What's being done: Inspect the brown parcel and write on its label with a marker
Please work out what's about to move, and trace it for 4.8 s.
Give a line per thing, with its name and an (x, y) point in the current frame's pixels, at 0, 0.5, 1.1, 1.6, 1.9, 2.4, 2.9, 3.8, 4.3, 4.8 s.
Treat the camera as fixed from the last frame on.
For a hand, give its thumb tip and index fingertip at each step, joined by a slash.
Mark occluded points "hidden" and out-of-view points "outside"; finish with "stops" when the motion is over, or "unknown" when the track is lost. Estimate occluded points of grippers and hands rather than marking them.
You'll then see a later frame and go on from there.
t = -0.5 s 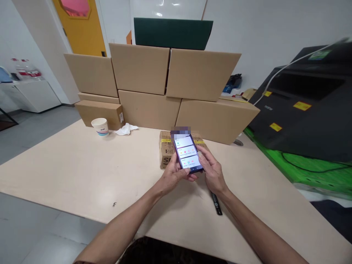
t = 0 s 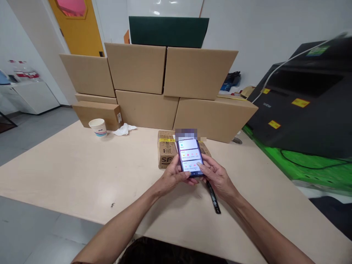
brown SF parcel with yellow tape: (173, 149) (173, 149) (173, 149) (173, 149) (173, 149) (173, 149) (182, 149) (190, 148) (194, 157) (190, 149)
red-edged smartphone: (190, 154) (212, 159) (218, 156) (219, 154) (218, 153) (217, 153) (224, 156) stops
left hand: (193, 173)/(190, 152) (197, 181)/(193, 156) (200, 186)/(202, 170) (201, 187)/(204, 172) (201, 187)/(205, 172) (197, 179)/(200, 166) (158, 143)/(157, 142) (160, 142)/(163, 142) (153, 138)/(165, 146) (156, 143)/(152, 141)
right hand: (198, 164)/(195, 155) (219, 165)/(215, 159) (217, 156)/(221, 158) (214, 157)/(225, 154) (213, 158)/(228, 152) (214, 158)/(225, 154) (207, 144)/(201, 146) (213, 149)/(206, 148) (220, 149)/(213, 147) (218, 147)/(206, 142)

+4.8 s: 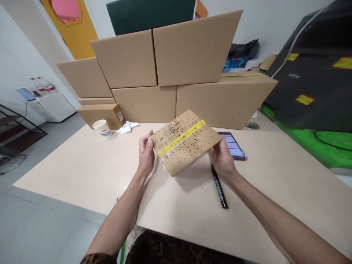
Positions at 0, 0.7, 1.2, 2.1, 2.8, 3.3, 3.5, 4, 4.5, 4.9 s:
brown SF parcel with yellow tape: (185, 142) (197, 145) (182, 149) (165, 137) (179, 138) (173, 138) (166, 137) (170, 137) (169, 136) (166, 138)
left hand: (152, 139)/(151, 137) (171, 150)/(169, 137) (165, 152)/(169, 139) (139, 137)/(150, 134) (156, 139)/(162, 138) unknown
right hand: (223, 137)/(210, 132) (215, 138)/(229, 121) (205, 123)/(201, 111) (184, 144)/(181, 124) (192, 124)/(189, 123) (183, 130)/(176, 139) (182, 132)/(179, 141) (174, 148)/(172, 142) (234, 137)/(228, 133) (251, 157)/(237, 152)

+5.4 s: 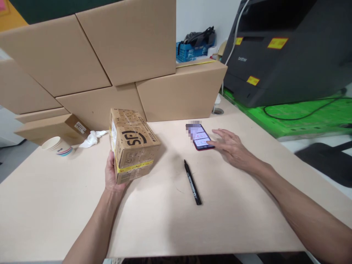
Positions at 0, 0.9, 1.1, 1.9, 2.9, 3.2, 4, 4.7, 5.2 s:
brown SF parcel with yellow tape: (134, 145) (139, 142) (137, 142) (146, 148) (156, 144) (157, 146) (154, 145) (154, 150) (159, 138)
left hand: (114, 152)/(123, 144) (123, 152)/(128, 144) (122, 152)/(125, 143) (116, 148)/(124, 145) (140, 162)/(143, 144) (152, 171)/(151, 148) (125, 152)/(133, 145) (124, 151)/(119, 143) (127, 150)/(131, 150)
right hand: (218, 145)/(205, 144) (206, 143)/(200, 137) (174, 149)/(171, 131) (156, 144)/(153, 133) (164, 129)/(162, 131) (158, 140)/(168, 115) (173, 130)/(173, 114) (174, 123)/(175, 127) (194, 107)/(182, 111)

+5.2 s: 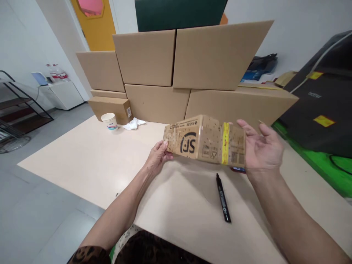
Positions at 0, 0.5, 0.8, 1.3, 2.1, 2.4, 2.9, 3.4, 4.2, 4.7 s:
brown SF parcel with yellow tape: (205, 141) (197, 137) (196, 137) (194, 138) (198, 136) (194, 136) (185, 140) (185, 129) (188, 138) (192, 139)
left hand: (170, 140)/(169, 143) (167, 143)/(180, 153) (164, 136)/(177, 145) (166, 145)/(167, 129) (169, 141)/(174, 132) (170, 144)/(168, 130) (158, 135)/(167, 130) (154, 135)/(159, 127) (173, 146)/(167, 131) (172, 144)/(169, 138)
right hand: (256, 123)/(239, 124) (231, 125)/(214, 125) (226, 127)/(215, 127) (240, 126)/(221, 121) (215, 131)/(209, 130) (210, 132)/(202, 133) (210, 133)/(199, 134) (227, 127)/(207, 127) (215, 132)/(205, 132) (218, 133)/(218, 134)

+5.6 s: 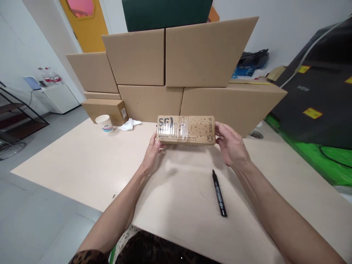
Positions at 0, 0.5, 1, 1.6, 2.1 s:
brown SF parcel with yellow tape: (186, 131) (186, 133) (191, 136) (194, 137) (189, 144)
left hand: (158, 138)/(159, 131) (161, 139)/(159, 134) (159, 138)/(168, 141) (180, 162)/(159, 129) unknown
right hand: (218, 126)/(211, 124) (215, 127)/(210, 127) (223, 130)/(215, 122) (225, 124)/(222, 123) (217, 131)/(215, 133)

